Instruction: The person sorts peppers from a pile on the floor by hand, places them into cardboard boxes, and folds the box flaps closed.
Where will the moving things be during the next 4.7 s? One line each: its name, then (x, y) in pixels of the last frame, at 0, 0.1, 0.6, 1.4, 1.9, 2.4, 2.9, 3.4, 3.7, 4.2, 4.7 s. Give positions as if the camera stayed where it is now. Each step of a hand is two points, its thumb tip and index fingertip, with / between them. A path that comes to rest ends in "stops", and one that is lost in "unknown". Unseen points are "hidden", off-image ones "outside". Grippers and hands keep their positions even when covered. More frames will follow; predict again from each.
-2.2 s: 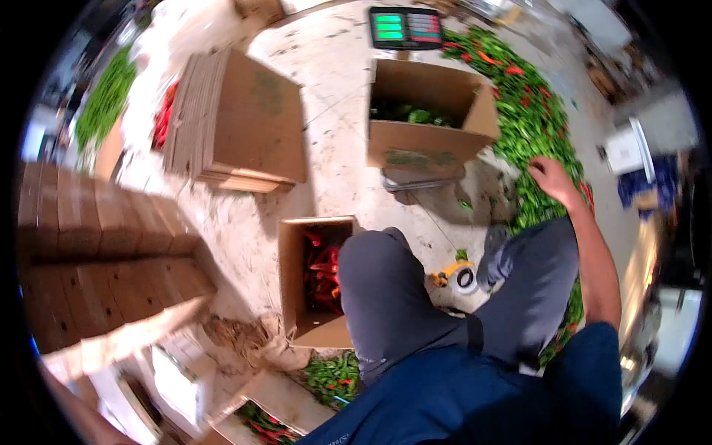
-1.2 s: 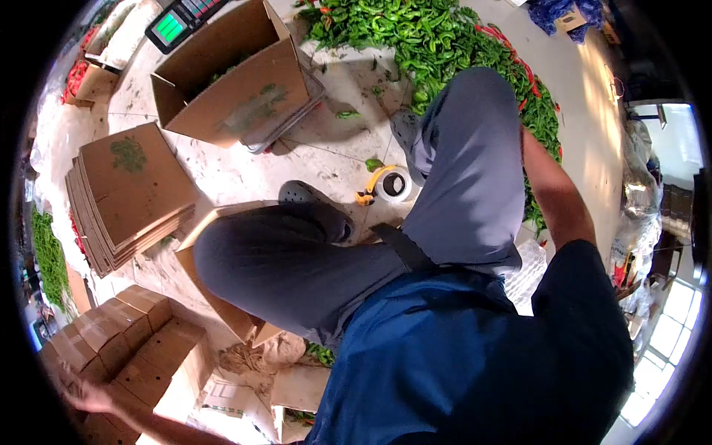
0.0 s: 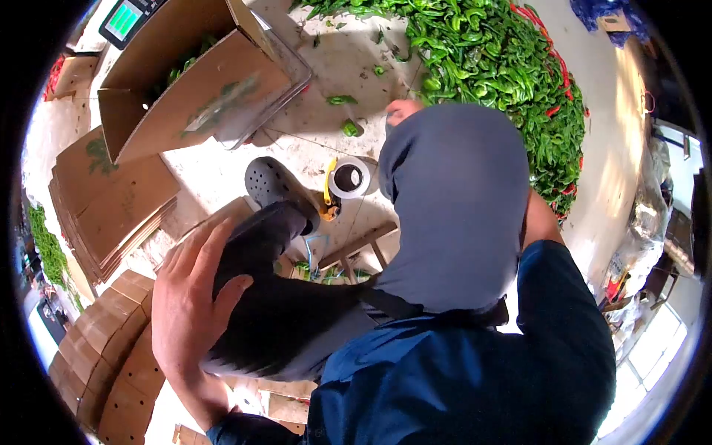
long thin green pepper: hidden hidden hidden hidden (505, 195) (505, 195) (503, 190) (528, 152) (484, 174) (464, 168) (464, 168)
left hand: (228, 278)/(219, 218) (219, 269)/(207, 211) (227, 250)/(224, 189) (223, 243)/(229, 199) (233, 238)/(232, 210) (235, 254)/(232, 224) (292, 201)/(293, 176) (388, 176)/(381, 165) (408, 168)/(401, 161) (435, 110)/(427, 76) (442, 102)/(438, 87)
right hand: (382, 125)/(382, 111) (372, 129)/(368, 105) (341, 131)/(330, 109) (466, 158)/(466, 152) (450, 233)/(457, 225) (488, 198)/(491, 199) (493, 169)/(489, 172) (520, 140)/(505, 134) (474, 162)/(467, 162) (443, 147)/(474, 117) (449, 134)/(479, 115)

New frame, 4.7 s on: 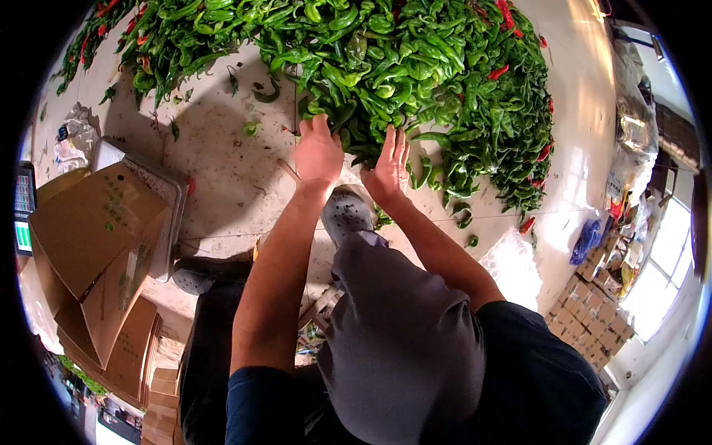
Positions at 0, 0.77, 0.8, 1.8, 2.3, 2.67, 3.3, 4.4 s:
bunch of green peppers: (358, 133) (358, 129) (357, 130) (346, 131) (343, 129) (351, 123) (377, 142) (349, 141)
left hand: (336, 136)/(323, 117) (330, 132)/(332, 123) (326, 132)/(327, 123) (301, 134)/(284, 120) (333, 146)/(306, 124) (340, 134)/(326, 100) (378, 177)/(386, 144) (350, 175)/(322, 136)
right hand: (362, 167)/(393, 126) (370, 149)/(401, 111) (369, 149)/(400, 111) (367, 144)/(376, 106) (352, 158)/(356, 101) (349, 155)/(345, 102) (382, 162)/(381, 124) (349, 165)/(344, 119)

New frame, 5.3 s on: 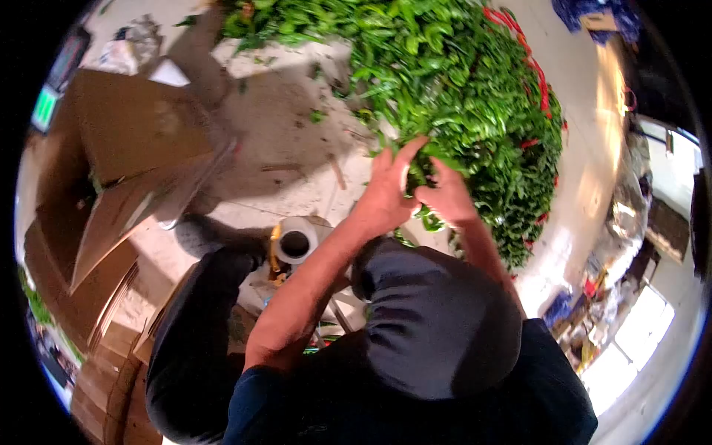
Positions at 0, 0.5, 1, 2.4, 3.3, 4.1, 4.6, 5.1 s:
bunch of green peppers: (421, 169) hidden (110, 169) hidden hidden hidden hidden hidden
small bunch of green peppers: hidden (396, 218) (396, 218) (408, 197) hidden hidden hidden hidden
light green pepper: hidden hidden hidden hidden hidden (403, 121) (417, 144) (417, 187)

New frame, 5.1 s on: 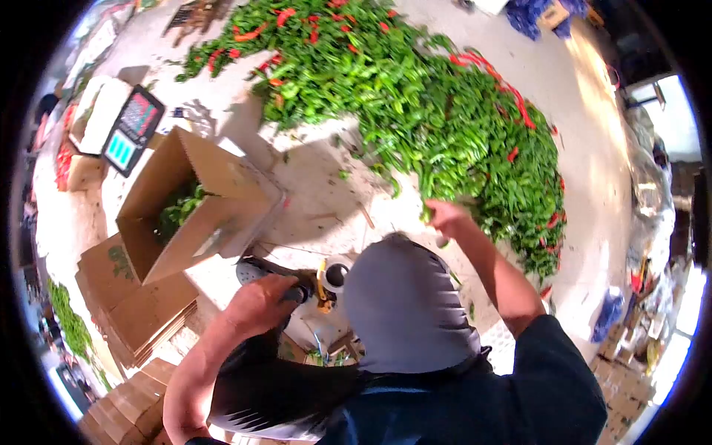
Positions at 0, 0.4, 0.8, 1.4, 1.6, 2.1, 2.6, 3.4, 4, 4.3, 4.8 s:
light green pepper: (427, 214) (397, 193) (359, 169) hidden hidden hidden hidden hidden hidden hidden hidden
left hand: (294, 306)/(293, 281) (277, 349)/(275, 313) (267, 352)/(261, 313) (276, 343)/(275, 307) (292, 335)/(294, 300) (355, 252)/(356, 236) (435, 213)/(424, 200) (442, 143)/(437, 152) (468, 161)/(453, 166) (459, 160)/(454, 161) (457, 175)/(441, 164)
right hand: (424, 219)/(419, 211) (431, 222)/(434, 228) (349, 164)/(351, 167) (354, 189)/(357, 195) (422, 241)/(425, 240) (429, 189)/(431, 189) (467, 140)/(491, 114) (465, 127)/(476, 114) stops

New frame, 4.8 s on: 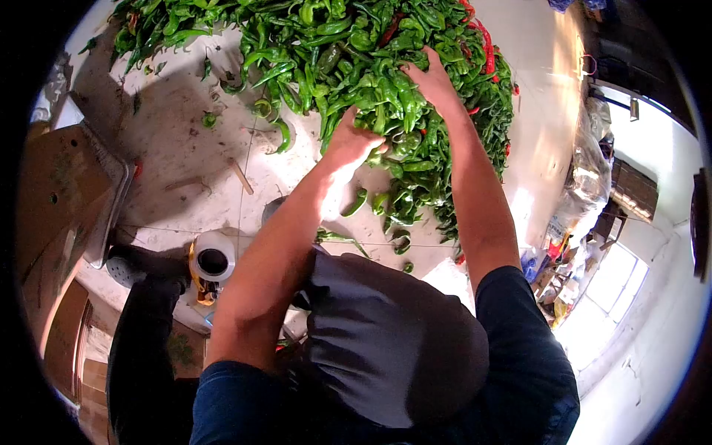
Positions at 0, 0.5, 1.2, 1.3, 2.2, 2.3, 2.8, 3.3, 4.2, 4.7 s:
tapered green pepper: (376, 154) (281, 182) (181, 223) stops
curved dark green pepper: hidden hidden hidden hidden hidden hidden (297, 125) (299, 119) (186, 196) (186, 196)
left hand: (384, 135)/(360, 109) (223, 221)/(226, 208) (355, 102)/(325, 45) (347, 97)/(313, 56) (347, 124)/(325, 93) (338, 139)/(312, 110) (313, 123)/(294, 116) (315, 113)/(299, 108) (300, 96)/(313, 100) (331, 103)/(310, 92)
right hand: (403, 65)/(425, 47) (400, 63)/(425, 43) (405, 69)/(400, 39) (404, 70)/(399, 44) (363, 111)/(360, 74) (360, 130)/(359, 96) (371, 92)/(387, 46) (336, 75)/(348, 63) (364, 78)/(396, 48) (379, 108)/(399, 75)

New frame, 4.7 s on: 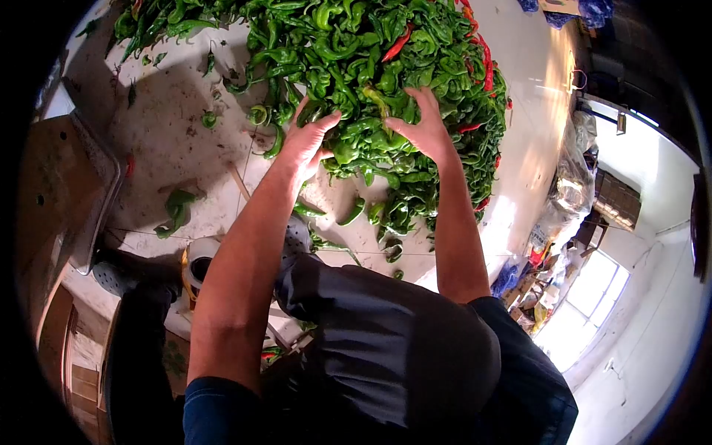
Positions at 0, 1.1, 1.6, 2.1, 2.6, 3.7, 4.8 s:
yellow-green pepper: (378, 103) (384, 107) (340, 145) hidden hidden hidden hidden
large bunch of green peppers: hidden (351, 126) hidden hidden hidden (368, 131) (428, 125)
left hand: (342, 113)/(316, 98) (332, 125)/(334, 120) (334, 136)/(330, 133) (347, 141)/(342, 140) (331, 145)/(341, 141) (350, 133)/(336, 113) (396, 185)/(434, 123)
right hand: (387, 121)/(408, 88) (381, 113)/(380, 106) (342, 163)/(340, 162) unknown

